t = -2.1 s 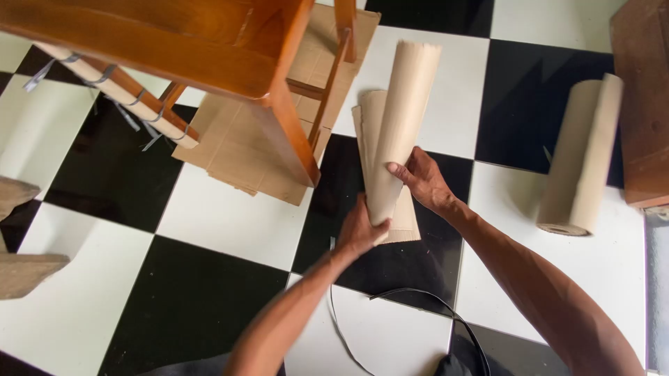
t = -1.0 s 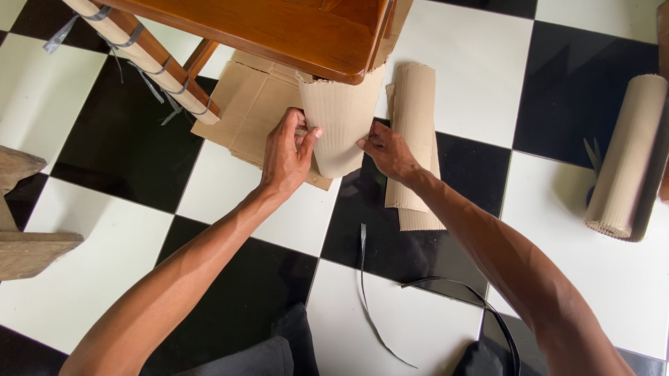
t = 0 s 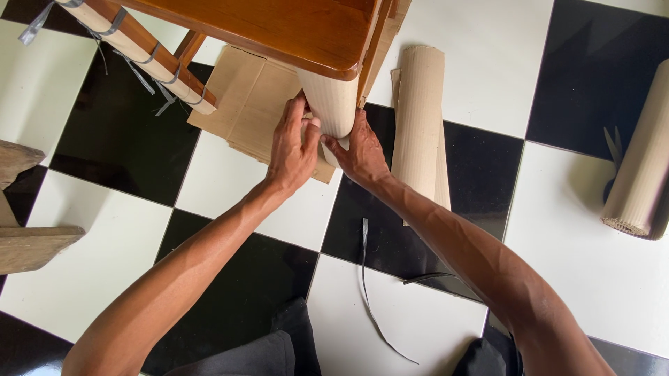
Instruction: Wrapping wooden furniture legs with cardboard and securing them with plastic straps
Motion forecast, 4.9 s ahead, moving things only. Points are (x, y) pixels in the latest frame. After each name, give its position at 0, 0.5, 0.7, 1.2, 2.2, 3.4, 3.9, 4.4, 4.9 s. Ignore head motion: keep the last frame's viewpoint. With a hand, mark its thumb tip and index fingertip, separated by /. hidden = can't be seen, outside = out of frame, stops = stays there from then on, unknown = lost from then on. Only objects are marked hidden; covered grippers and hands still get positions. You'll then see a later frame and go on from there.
corrugated cardboard sheet: (332, 110) (330, 104) (331, 106) (341, 112) (338, 109) (327, 122) (326, 119) (324, 117) (329, 120)
short gray plastic strap: (367, 299) (367, 299) (367, 299) (367, 299) (367, 287) (391, 174) (274, 99) (286, 92) (296, 91)
left hand: (314, 117)/(316, 94) (365, 110)/(341, 83) (372, 115)/(346, 83) (359, 110)/(350, 95) (355, 107)/(347, 90) (357, 105)/(347, 82) (337, 116)/(288, 44) (301, 96)/(295, 89) (298, 106)/(293, 90)
right hand: (321, 137)/(345, 111) (327, 142)/(340, 111) (330, 146)/(341, 119) (382, 215)/(383, 209) (350, 277)/(369, 254) (317, 109)/(329, 48) (316, 105)/(322, 72) (315, 98)/(325, 80) (304, 104)/(352, 30)

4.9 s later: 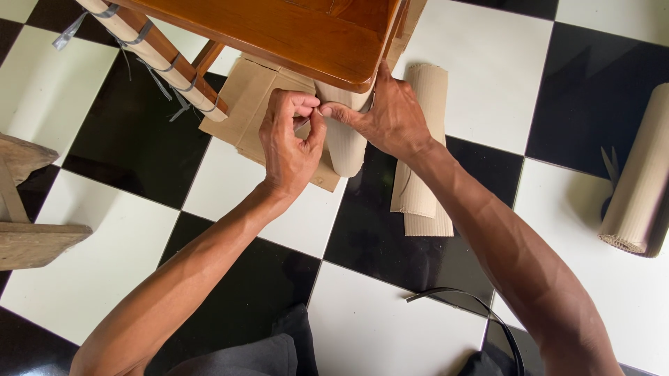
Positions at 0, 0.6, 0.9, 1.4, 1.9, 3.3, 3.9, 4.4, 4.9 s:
corrugated cardboard sheet: (345, 131) (350, 132) (351, 127) (351, 132) (357, 139) stops
short gray plastic strap: (322, 103) (328, 110) (332, 115) (334, 123) (338, 139) (349, 142) (357, 122) (356, 105) (354, 106)
left hand: (317, 116)/(315, 101) (333, 125)/(323, 128) (339, 138)/(328, 142) (344, 146)/(332, 154) (350, 149)/(331, 165) (352, 119)/(350, 143) (355, 126)/(345, 127) (353, 113)/(358, 120) (293, 90)/(309, 108)
right hand: (322, 115)/(370, 48) (336, 114)/(381, 79) (345, 107)/(378, 99) (403, 128)/(368, 112) (352, 123)/(339, 116) (366, 127)/(356, 127) (369, 124)/(359, 124) (369, 128)/(362, 126) (397, 98)/(393, 109)

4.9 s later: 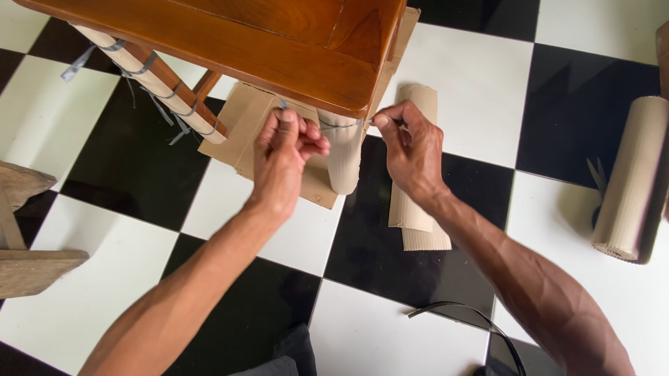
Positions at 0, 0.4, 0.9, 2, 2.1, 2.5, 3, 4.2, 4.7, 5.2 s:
short gray plastic strap: (340, 125) (340, 126) (351, 126) (345, 126) (347, 127) (350, 129) (348, 128) (353, 131) (352, 130) (352, 126)
left hand: (284, 110)/(299, 127) (320, 125)/(324, 137) (348, 136)/(339, 141) (357, 136)/(353, 133) (357, 137)/(354, 133) (356, 138)/(352, 140) (358, 138)/(354, 143) (358, 142)/(350, 138) (357, 142)/(350, 136) (349, 136)/(343, 137)
right hand: (382, 114)/(380, 124) (379, 116)/(376, 114) (367, 126)/(369, 129) (366, 133)/(376, 113) (358, 142)/(356, 140) (361, 133)/(366, 133) (350, 127)/(360, 127) (366, 127)/(358, 131) (364, 122)/(359, 129) (368, 115)/(365, 123)

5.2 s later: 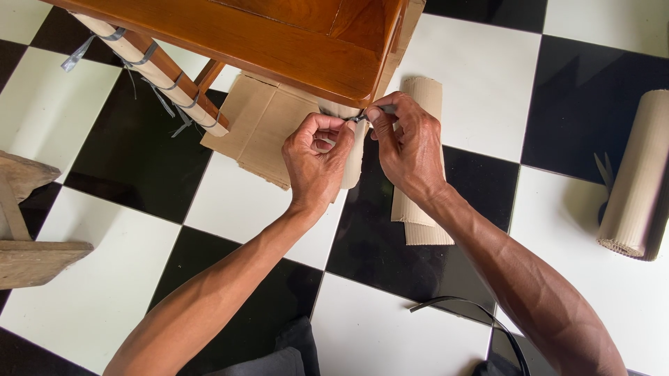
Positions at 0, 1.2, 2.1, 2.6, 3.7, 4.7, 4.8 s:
corrugated cardboard sheet: (425, 110) (425, 110) (425, 110) (422, 149) (427, 154) stops
short gray plastic strap: (358, 118) (368, 127) (367, 127) (354, 124) stops
long gray plastic strap: (489, 313) (489, 313) (489, 313) (489, 313) (489, 313) (515, 293) (515, 291)
left hand: (355, 128)/(348, 129) (356, 120)/(359, 123) (358, 118)/(363, 118) (340, 154)/(313, 120) (315, 184)/(313, 158) (308, 210)/(310, 196) (307, 213)/(310, 199)
right hand: (375, 107)/(371, 116) (394, 138)/(393, 148) (393, 153)/(397, 165) (408, 188)/(439, 179) (386, 206)/(381, 199) (448, 239)/(448, 238) (459, 227)/(456, 228)

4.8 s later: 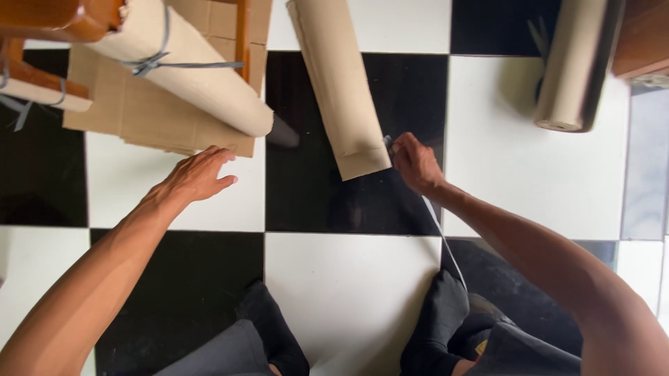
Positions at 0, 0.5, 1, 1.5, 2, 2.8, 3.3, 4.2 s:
long gray plastic strap: (434, 217) (369, 257) (352, 251) (373, 156) (340, 143) (196, 151) (92, 265) (38, 293)
left hand: (229, 177)/(230, 160) (334, 214)/(330, 187) (324, 202)/(322, 207) (325, 140)/(324, 134) (171, 86)/(175, 64) (131, 70)/(131, 72) (183, 116)/(188, 118) (229, 148)/(226, 149)
right hand: (396, 149)/(393, 151) (345, 195)/(344, 199) (341, 214)/(347, 222) (385, 92)/(378, 107) (271, 45)/(269, 48) (245, 38)/(256, 50) (256, 91)/(258, 79) (214, 121)/(216, 128)

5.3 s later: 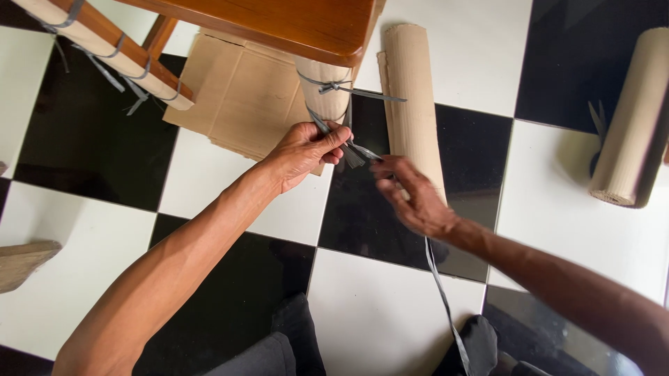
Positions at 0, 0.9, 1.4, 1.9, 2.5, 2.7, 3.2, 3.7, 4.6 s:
long gray plastic strap: (429, 245) (433, 209) (411, 215) (413, 213) (411, 227) (395, 211) (424, 223) (427, 223) (431, 218)
scissors with dark green handles: (598, 133) (598, 133) (590, 144) (578, 152) (535, 134) (505, 107) (306, 240) (335, 199) (343, 192)
left hand: (346, 130)/(346, 137) (340, 137)/(335, 144) (347, 142)/(343, 150) (342, 150)/(337, 152) (340, 153)/(337, 154) (345, 143)/(342, 148) (341, 146)/(338, 149) (340, 138)/(339, 143) (338, 136)/(337, 141)
right hand: (381, 180)/(372, 166) (541, 172)/(552, 165) (585, 195)/(595, 179) (570, 176)/(581, 189) (512, 142)/(508, 147) (446, 135)/(442, 125) (269, 282)/(269, 260) (306, 232)/(296, 221) (318, 216)/(305, 216)

